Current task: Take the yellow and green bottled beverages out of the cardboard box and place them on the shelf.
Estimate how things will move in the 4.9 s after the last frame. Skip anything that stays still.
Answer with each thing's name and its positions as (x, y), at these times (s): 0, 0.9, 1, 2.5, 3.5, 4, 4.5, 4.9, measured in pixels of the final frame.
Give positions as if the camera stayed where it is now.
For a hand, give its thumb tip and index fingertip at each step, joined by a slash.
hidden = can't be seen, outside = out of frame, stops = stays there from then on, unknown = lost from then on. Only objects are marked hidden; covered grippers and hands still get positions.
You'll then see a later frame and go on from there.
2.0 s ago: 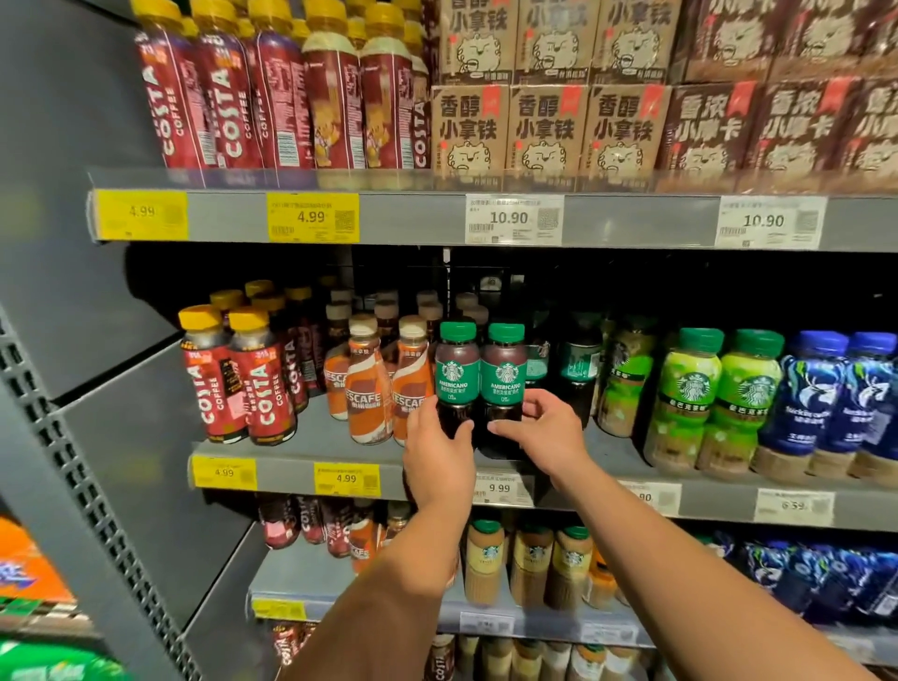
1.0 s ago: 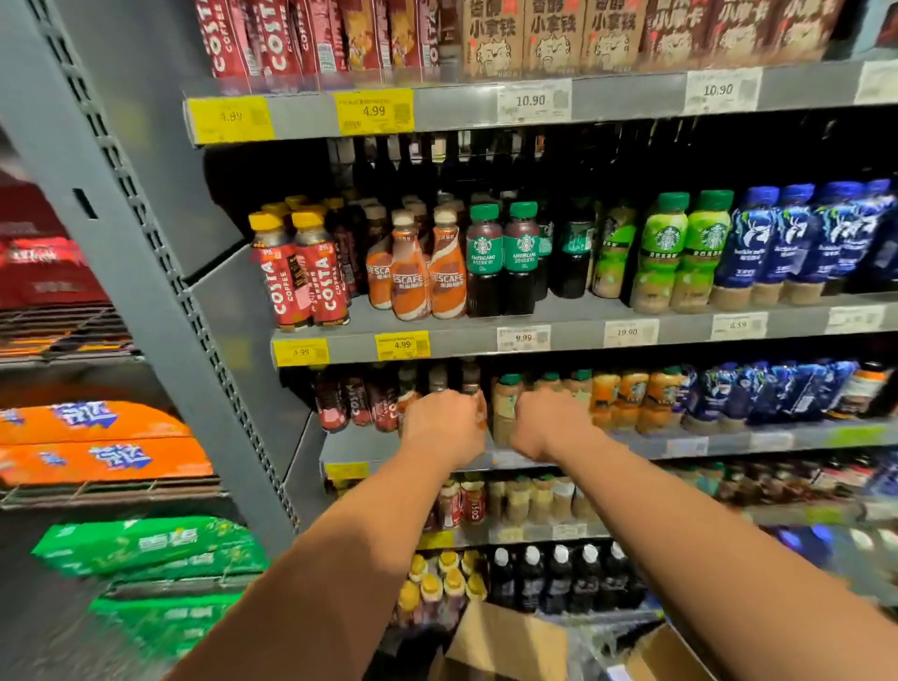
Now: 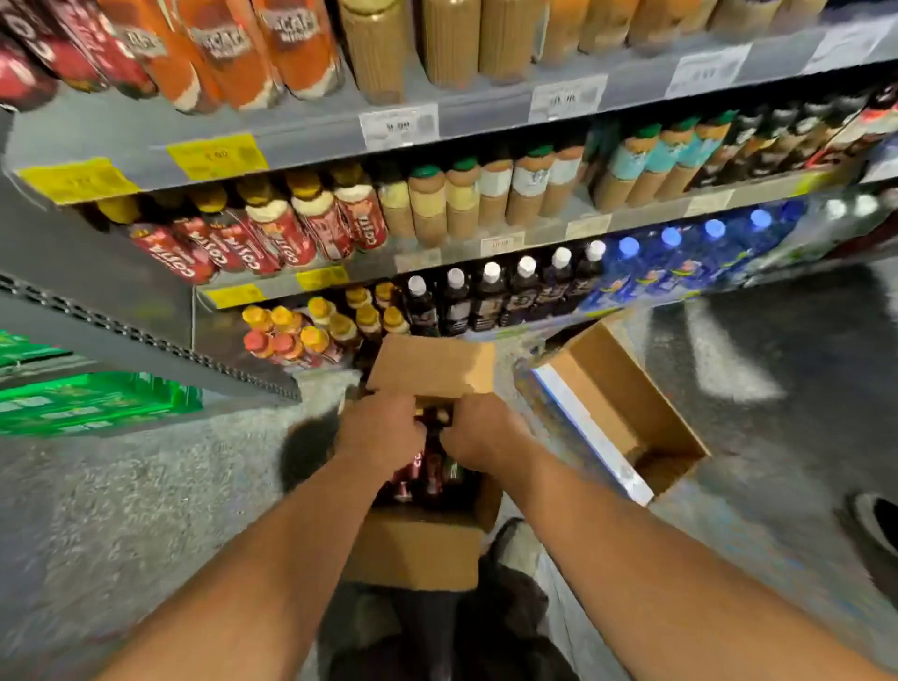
dark Starbucks Americano bottle with green cap: (338, 507) (379, 458) (376, 457) (357, 501) hidden hidden hidden hidden
light green Starbucks latte bottle: (433, 494) (457, 449) (458, 448) (444, 477) hidden hidden hidden hidden
left hand: (420, 414)/(407, 421) (396, 477)/(365, 468) (396, 474)/(365, 468) (435, 457)/(405, 415) unknown
right hand: (447, 427)/(459, 431) (442, 464)/(460, 464) (443, 465)/(462, 464) (441, 508)/(456, 452) unknown

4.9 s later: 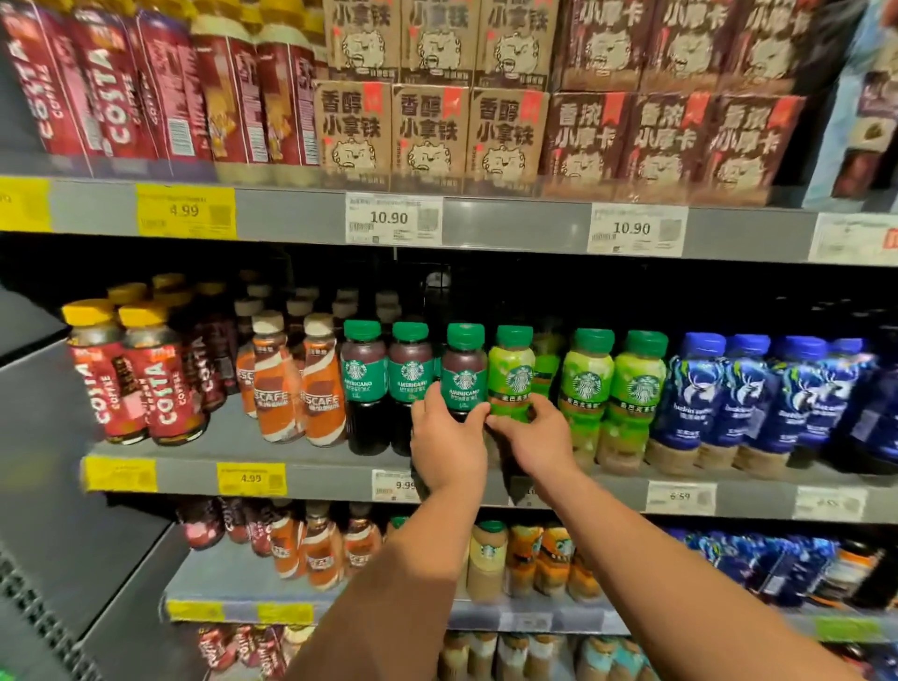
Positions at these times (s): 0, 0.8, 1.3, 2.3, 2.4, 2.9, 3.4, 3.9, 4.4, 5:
light green Starbucks latte bottle: (511, 382) (508, 385) (499, 413) stops
left hand: (482, 398)/(440, 383) (461, 430)/(437, 414) (354, 595)/(350, 568) outside outside outside outside outside outside outside
right hand: (490, 413)/(512, 402) (498, 436)/(517, 420) (428, 613)/(442, 581) outside outside outside outside outside outside outside

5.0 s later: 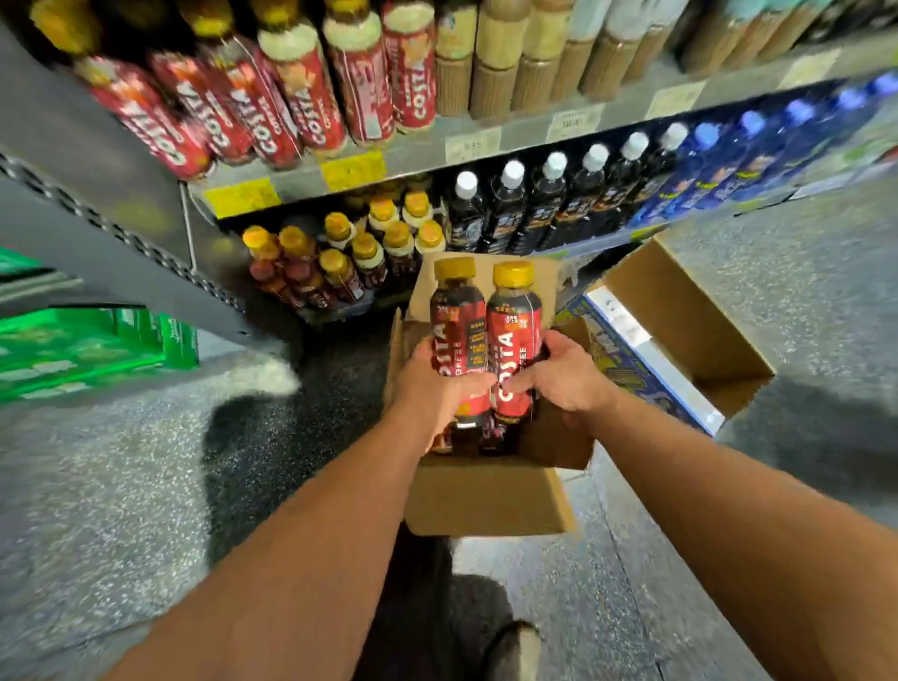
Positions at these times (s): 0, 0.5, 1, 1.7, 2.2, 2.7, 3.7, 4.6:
red Costa coffee bottle with yellow cap: (459, 341) (425, 368) hidden hidden hidden outside outside outside
red Costa coffee bottle with yellow cap: (514, 341) (549, 353) hidden hidden hidden outside outside outside
left hand: (498, 383)/(478, 341) (492, 406)/(450, 355) unknown
right hand: (506, 401)/(505, 357) (545, 450)/(533, 353) unknown

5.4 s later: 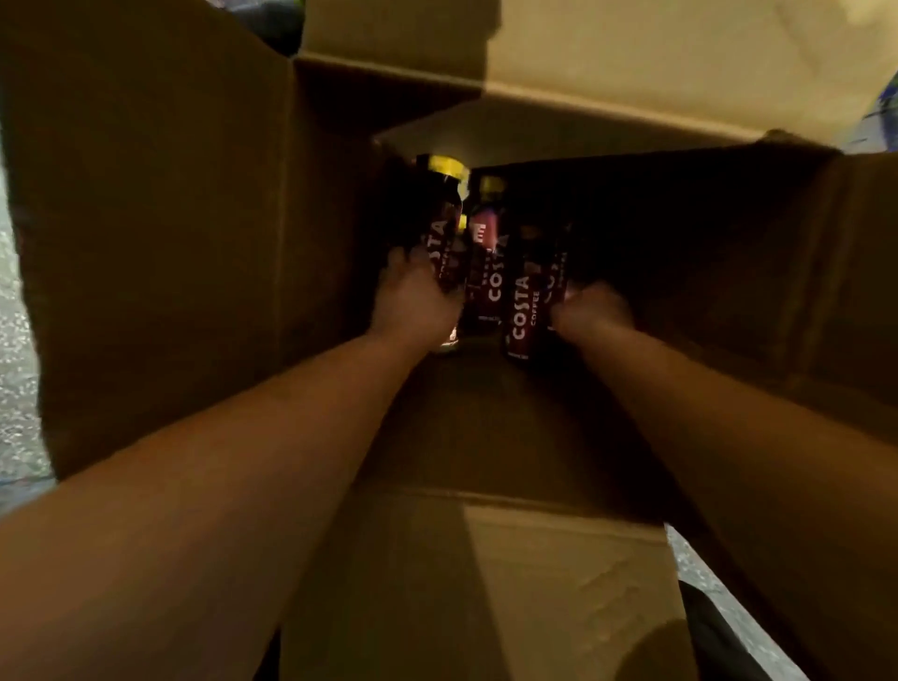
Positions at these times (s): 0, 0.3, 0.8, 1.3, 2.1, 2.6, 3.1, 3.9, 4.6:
red Costa coffee bottle with yellow cap: (441, 246) (436, 258) (432, 257) (434, 254) (549, 380) hidden hidden hidden hidden
red and purple Costa bottle with yellow cap: (558, 274) (558, 274) (561, 275) (587, 302) (674, 393) hidden hidden hidden hidden
left hand: (462, 282)/(424, 240) (441, 276)/(418, 245) (438, 279)/(413, 246) (439, 278)/(422, 244) (569, 466)/(524, 371) unknown
right hand: (559, 295)/(569, 297) (567, 297)/(573, 303) (552, 302)/(551, 296) (536, 316)/(525, 308) (595, 503)/(583, 415) unknown

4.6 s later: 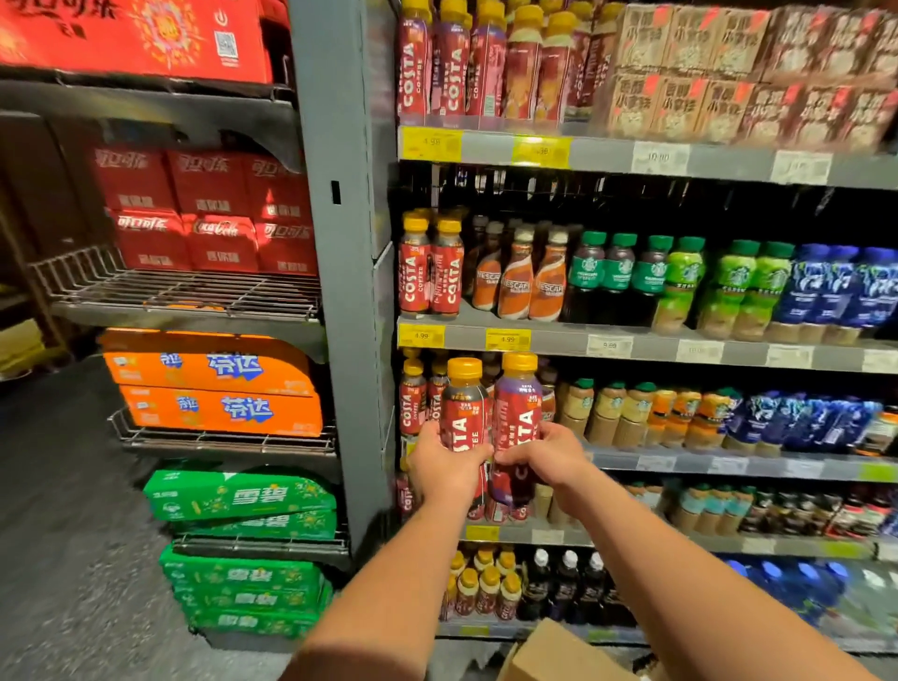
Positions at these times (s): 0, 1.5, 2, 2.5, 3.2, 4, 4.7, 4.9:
red Costa coffee bottle with yellow cap: (464, 433) (470, 398) stops
red and purple Costa bottle with yellow cap: (516, 428) (509, 418) (516, 409) (525, 271) (477, 38) (436, 53) (416, 71) (416, 71)
left hand: (493, 441)/(458, 430) (481, 403)/(459, 400) (510, 380)/(517, 395) (538, 246)/(533, 259) outside/(465, 25) (408, 20)/(424, 55) (490, 118)/(496, 133) (569, 223)/(562, 231)
right hand: (493, 461)/(503, 436) (493, 436)/(503, 420) (512, 432)/(513, 414) (526, 301)/(528, 274) (459, 57)/(480, 40) (432, 86)/(431, 75) (538, 128)/(533, 130) (609, 240)/(605, 243)

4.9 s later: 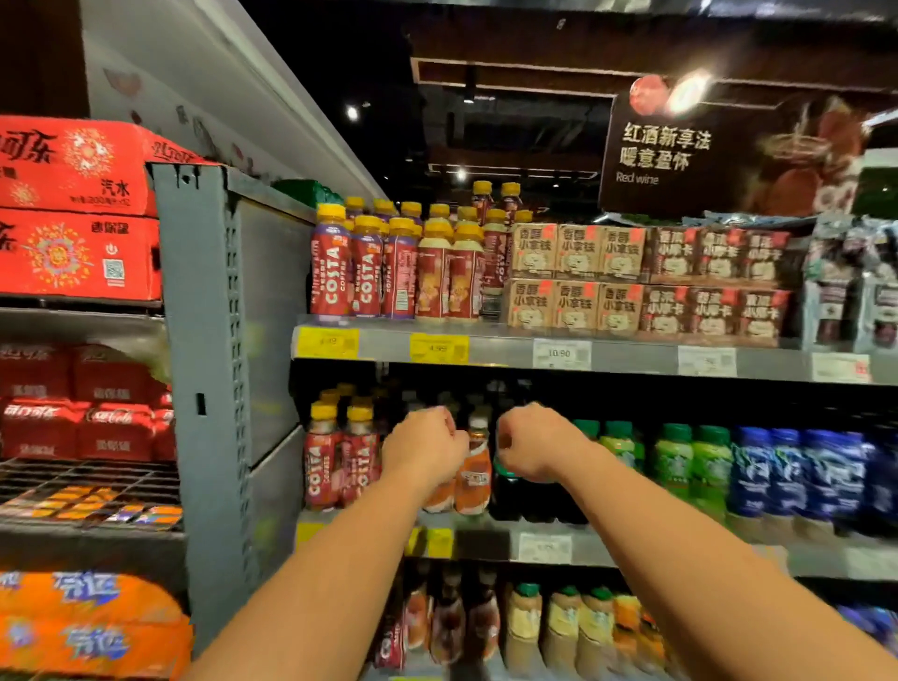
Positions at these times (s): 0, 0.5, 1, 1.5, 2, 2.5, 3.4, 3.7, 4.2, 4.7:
red and purple Costa bottle with yellow cap: hidden hidden outside outside outside outside outside outside outside (479, 626)
red and purple Costa bottle with yellow cap: hidden hidden outside outside outside outside outside outside outside (561, 644)
left hand: (459, 431)/(455, 437) outside outside outside outside outside outside outside outside outside/(487, 640)
right hand: (503, 450)/(503, 450) outside outside outside outside outside outside outside outside outside/(521, 670)

